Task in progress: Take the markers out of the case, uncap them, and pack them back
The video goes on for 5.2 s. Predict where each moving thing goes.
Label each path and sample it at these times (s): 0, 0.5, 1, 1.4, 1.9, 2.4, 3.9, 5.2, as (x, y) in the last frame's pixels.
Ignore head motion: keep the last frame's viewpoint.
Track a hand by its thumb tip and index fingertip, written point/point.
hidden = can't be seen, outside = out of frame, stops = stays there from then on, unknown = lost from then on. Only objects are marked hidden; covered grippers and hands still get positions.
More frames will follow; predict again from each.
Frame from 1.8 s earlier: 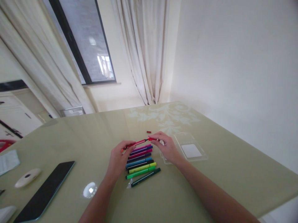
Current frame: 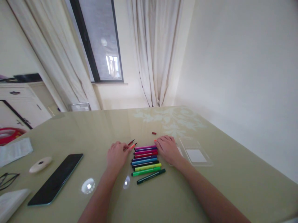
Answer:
orange marker: (131, 147) (134, 143) (143, 146) (147, 149) (147, 153) (147, 153) (147, 153) (153, 154)
brown marker: (130, 142) (130, 142) (130, 142) (130, 142) (128, 145) (135, 141) (151, 146) hidden
dark green marker: (151, 176) (151, 176) (151, 176) (151, 176) (151, 176) (151, 176) (151, 176) (157, 171)
bright green marker: (146, 172) (146, 172) (146, 172) (146, 172) (146, 172) (146, 172) (146, 172) (154, 169)
yellow marker: (148, 167) (148, 167) (148, 167) (148, 167) (148, 167) (148, 167) (148, 167) (155, 165)
light blue marker: (144, 162) (144, 162) (144, 162) (144, 162) (144, 162) (144, 162) (144, 162) (154, 160)
black marker: (145, 164) (145, 164) (145, 164) (145, 164) (145, 164) (145, 164) (145, 164) (154, 162)
pink marker: (145, 147) (145, 147) (145, 147) (145, 147) (145, 147) (145, 147) hidden (138, 146)
left hand: (130, 147)/(129, 148) (134, 143)/(133, 144) (141, 146)/(142, 147) (143, 148)/(146, 149) (127, 144)/(126, 142) (135, 142)/(137, 142) (142, 147)/(145, 147) (162, 173)/(151, 147)
right hand: (156, 142)/(156, 145) (157, 141)/(156, 144) (155, 144)/(152, 143) (155, 144)/(152, 145) (156, 138)/(155, 140) (152, 137)/(149, 138) (154, 145)/(151, 146) (155, 147)/(150, 146)

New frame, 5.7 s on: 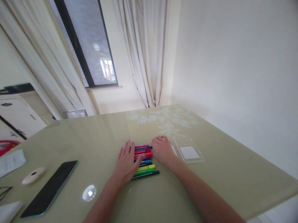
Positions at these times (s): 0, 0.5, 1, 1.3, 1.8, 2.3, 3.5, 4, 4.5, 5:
orange marker: (143, 155) (144, 155) (147, 154) (148, 153) (129, 149) (125, 146) (113, 147) stops
dark green marker: (145, 175) (145, 175) (153, 173) (153, 171) (132, 163) (128, 159) (132, 162) (138, 153) (137, 157) (138, 158)
bright green marker: (144, 172) (143, 172) (152, 170) (152, 167) (132, 160) (128, 156) (106, 161) stops
yellow marker: (146, 167) (144, 168) (152, 166) (153, 164) (132, 157) (128, 154) (107, 157) stops
light blue marker: (146, 162) (145, 162) (146, 162) (148, 160) (130, 153) (126, 150) (108, 153) stops
black marker: (146, 164) (144, 165) hidden hidden hidden hidden hidden (116, 157) stops
pink marker: (142, 146) (142, 146) (145, 146) (143, 145) (126, 142) (121, 141) (117, 141) stops
purple marker: (143, 148) (145, 148) (147, 148) (147, 147) (130, 143) (126, 141) (118, 143) stops
magenta marker: (142, 152) (145, 152) (147, 151) (148, 150) (130, 146) (126, 144) (113, 145) stops
red marker: hidden (145, 157) hidden hidden hidden hidden (110, 149) stops
dark blue marker: hidden (145, 160) hidden hidden hidden hidden (107, 151) stops
clear plastic marker case: (181, 150) (181, 150) (181, 150) (181, 150) (179, 150) (170, 153) (163, 157) stops
left hand: (143, 154)/(135, 143) (139, 148)/(136, 141) (151, 159)/(144, 145) (152, 158)/(145, 145) (131, 152)/(128, 142) (127, 150)/(123, 140) (136, 147)/(133, 147) (147, 176)/(145, 150) (147, 177)/(147, 153) (147, 176)/(147, 154)
right hand: (153, 147)/(152, 148) (152, 147)/(152, 149) (155, 142)/(154, 144) (155, 140)/(154, 143) (171, 134)/(169, 133) (165, 140)/(162, 138) (134, 159)/(137, 155) (145, 150)/(147, 146) (143, 154)/(147, 148) (147, 155)/(147, 156)

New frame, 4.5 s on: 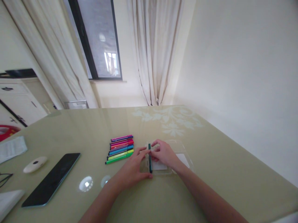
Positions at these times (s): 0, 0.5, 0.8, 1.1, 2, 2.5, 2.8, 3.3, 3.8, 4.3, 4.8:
bright green marker: (119, 159) (119, 159) (129, 154) (135, 156) (146, 153) (146, 158) (153, 149) (155, 157) stops
yellow marker: (120, 155) (120, 155) (128, 152) (133, 154) (127, 155) (124, 155) (124, 155) (124, 155) (124, 155) (124, 155) (133, 154)
left hand: (151, 176)/(151, 151) (151, 175)/(152, 153) (129, 152)/(128, 151) (134, 157)/(132, 156) (139, 144)/(139, 141) (144, 147)/(139, 148) (146, 150)/(143, 147) (153, 175)/(154, 157) (155, 175)/(156, 157) (155, 175)/(156, 159) (137, 154)/(137, 153)
right hand: (147, 152)/(151, 147) (151, 154)/(151, 155) (153, 147)/(151, 149) (153, 146)/(152, 149) (144, 151)/(143, 154) (141, 158)/(139, 156) (150, 146)/(149, 144) (151, 152)/(152, 148) (152, 153)/(152, 148) (151, 153)/(153, 155) (154, 146)/(154, 148)

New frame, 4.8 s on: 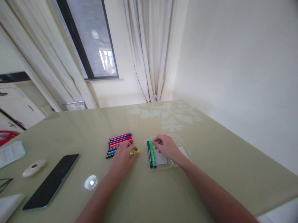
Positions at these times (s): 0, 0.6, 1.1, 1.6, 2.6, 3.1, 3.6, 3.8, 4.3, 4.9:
yellow marker: (133, 152) (141, 153) (146, 158) (145, 158) (156, 153) stops
light blue marker: (112, 152) (112, 152) (112, 152) (112, 152) (112, 152) (112, 152) (128, 147) (129, 148) (131, 143) (149, 141)
left hand: (136, 152)/(136, 151) (134, 141)/(134, 137) (142, 145)/(138, 146) (142, 145)/(138, 145) (154, 170)/(157, 157) (129, 149)/(129, 147) (123, 147)/(123, 148) (124, 147)/(125, 149) (130, 143)/(132, 142) (144, 149)/(143, 146)
right hand: (153, 143)/(153, 145) (144, 147)/(145, 150) (143, 160)/(141, 153) (144, 158)/(142, 154) (154, 149)/(155, 146) (154, 142)/(156, 144) (154, 140)/(154, 143) (154, 140)/(154, 143) (150, 143)/(150, 145) (151, 137)/(149, 137)

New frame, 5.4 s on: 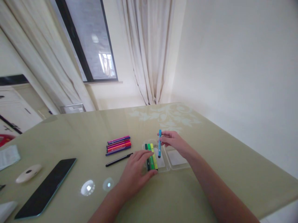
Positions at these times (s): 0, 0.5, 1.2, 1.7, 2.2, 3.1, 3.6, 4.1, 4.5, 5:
orange marker: (119, 146) (119, 146) (119, 146) (119, 146) (119, 146) (119, 146) (119, 147) (143, 143) (155, 143) (155, 153)
light blue marker: (160, 144) (155, 156) (153, 156) (151, 156) stops
left hand: (156, 170)/(154, 154) (153, 173)/(155, 156) (153, 172)/(157, 158) (153, 172)/(157, 159) (151, 170)/(156, 157) (114, 146)/(114, 147) (114, 149)/(115, 151) (141, 150)/(139, 148) (152, 164)/(153, 154) (153, 170)/(159, 159)
right hand: (158, 139)/(156, 137) (153, 151)/(152, 146) (154, 151)/(152, 150) (154, 149)/(152, 148) (153, 151)/(152, 150) (153, 150)/(152, 152) (153, 150)/(152, 152) (148, 140)/(147, 146) (153, 136)/(152, 139) (154, 148)/(153, 147)

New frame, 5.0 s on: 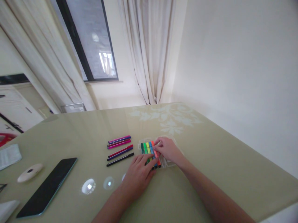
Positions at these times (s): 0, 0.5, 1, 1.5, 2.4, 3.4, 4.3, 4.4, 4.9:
pink marker: (119, 139) (119, 139) (120, 139) (119, 139) (159, 153) (159, 154) (159, 154) (159, 154) (156, 147)
left hand: (154, 170)/(159, 159) (154, 167)/(158, 157) (110, 144)/(111, 143) (111, 141)/(113, 141) (157, 174)/(162, 161) stops

